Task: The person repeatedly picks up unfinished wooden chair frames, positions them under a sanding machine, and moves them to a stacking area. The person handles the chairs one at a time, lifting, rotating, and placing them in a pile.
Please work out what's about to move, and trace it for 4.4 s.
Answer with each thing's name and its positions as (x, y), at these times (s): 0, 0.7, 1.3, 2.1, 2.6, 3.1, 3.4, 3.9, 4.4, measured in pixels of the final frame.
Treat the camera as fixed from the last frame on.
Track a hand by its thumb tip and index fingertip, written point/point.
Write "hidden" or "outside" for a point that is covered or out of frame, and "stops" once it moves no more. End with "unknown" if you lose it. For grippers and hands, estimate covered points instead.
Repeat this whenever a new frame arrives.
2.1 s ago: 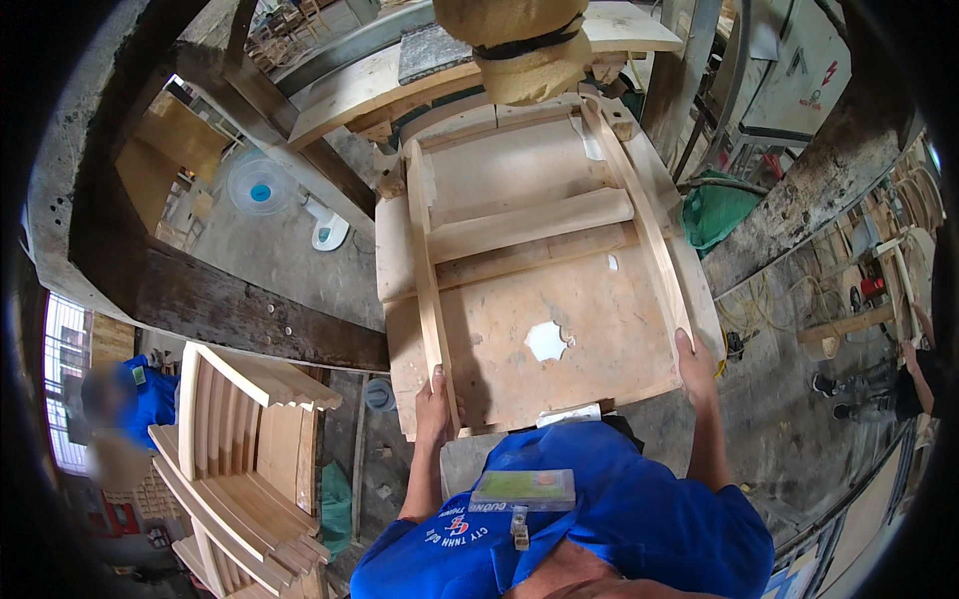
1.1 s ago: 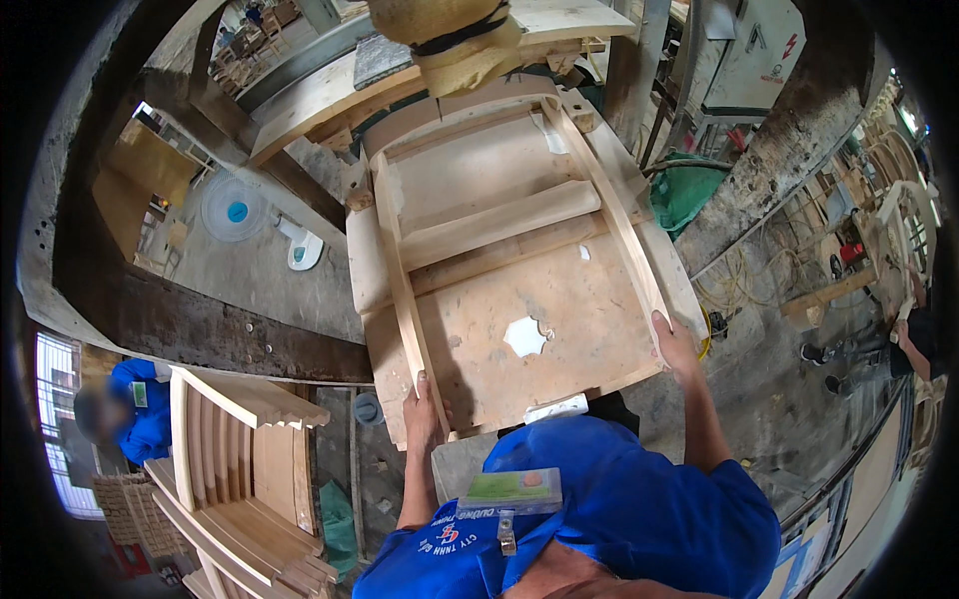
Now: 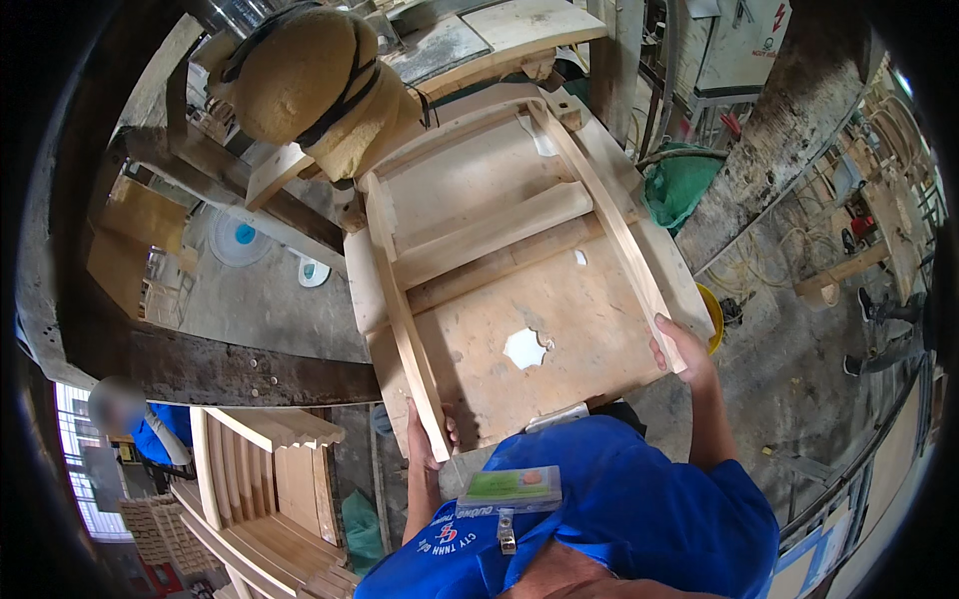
wooden chair frame with curved backrest: (491, 235) (490, 233) (479, 239) (479, 239) (481, 239) (481, 237) (481, 238) (481, 249) (494, 270)
left hand: (407, 396)/(448, 406) (416, 400)/(446, 413) (422, 396)/(458, 407) (420, 397)/(454, 406) (419, 397)/(452, 406) (418, 400)/(449, 410) (420, 397)/(450, 407) (413, 407)/(445, 414) (405, 438)/(440, 443)
right hand: (660, 315)/(650, 331) (659, 313)/(654, 331) (666, 308)/(656, 326) (665, 313)/(654, 327) (663, 312)/(655, 329) (662, 314)/(656, 331) (662, 311)/(654, 328) (666, 322)/(656, 339) (676, 361)/(664, 375)

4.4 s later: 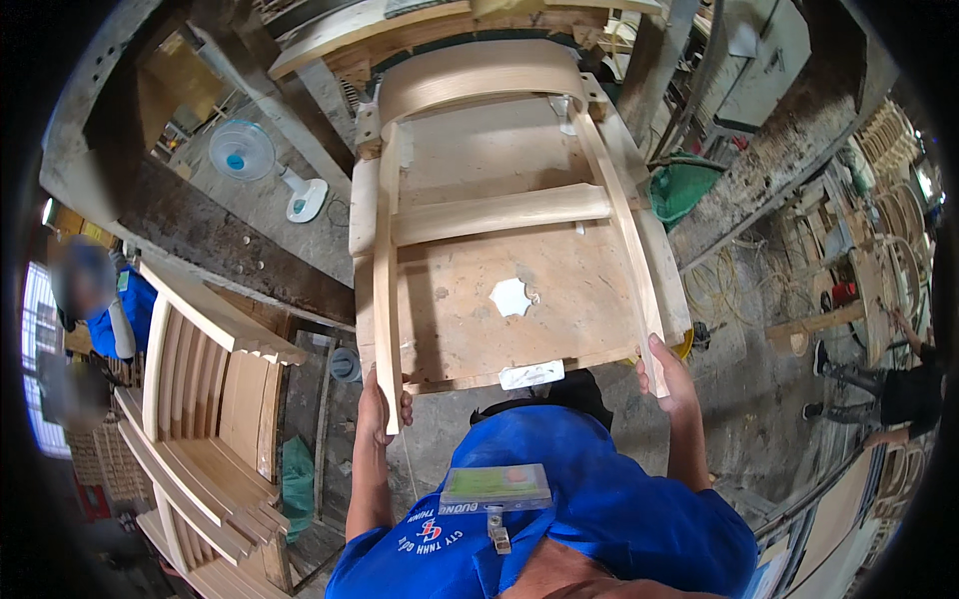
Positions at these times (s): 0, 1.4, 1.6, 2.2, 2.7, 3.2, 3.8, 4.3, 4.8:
wooden chair frame with curved backrest: (502, 213) (518, 291) (523, 301) (604, 438) (758, 455) (825, 400) (864, 354) (887, 312) (900, 288)
left hand: (373, 366)/(407, 379) (408, 260)/(390, 276) (394, 279)/(392, 287) (478, 410)/(462, 390) (725, 372)/(711, 347) (736, 393)/(727, 387) (815, 316)/(802, 308) (854, 284)/(845, 280) (864, 258)/(860, 248)
right hand: (655, 337)/(640, 352) (614, 383)/(629, 377) (625, 400)/(641, 391) (672, 502)/(688, 495) (731, 521)/(733, 520) (792, 502)/(787, 505) (833, 441)/(822, 449) (865, 395)/(856, 403) (886, 369)/(880, 371)

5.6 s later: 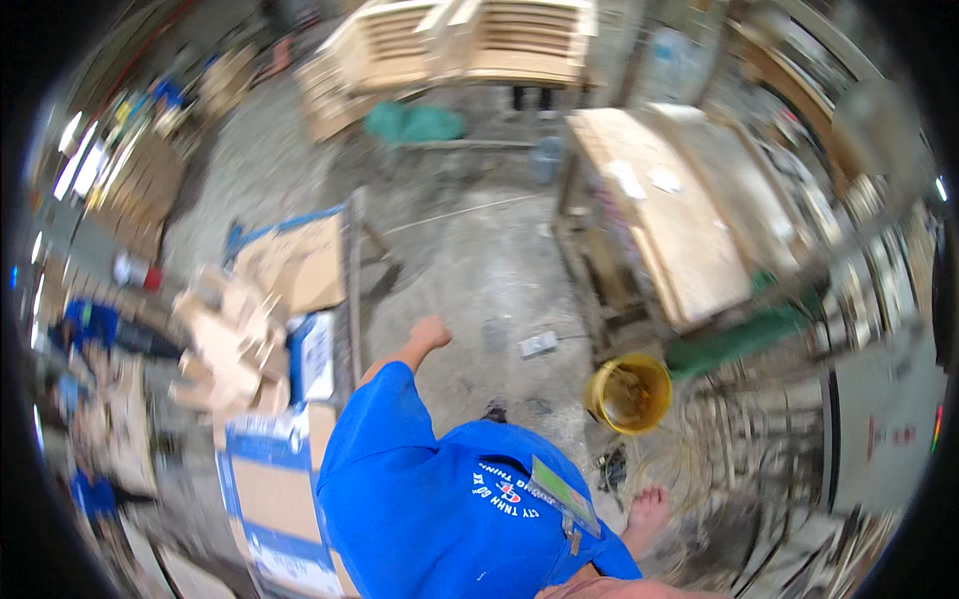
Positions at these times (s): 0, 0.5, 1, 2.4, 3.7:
wooden chair frame without backrest: (532, 4) (532, 4) (532, 4) (528, 13) (550, 193)
left hand: (445, 336)/(440, 333) (421, 414)/(416, 421) (399, 246)/(402, 257) (458, 43)/(458, 44) (460, 158)/(454, 161)
right hand: (666, 486)/(662, 485) (530, 290)/(532, 299) (505, 226)/(510, 234) (583, 58)/(594, 60) (540, 283)/(549, 294)

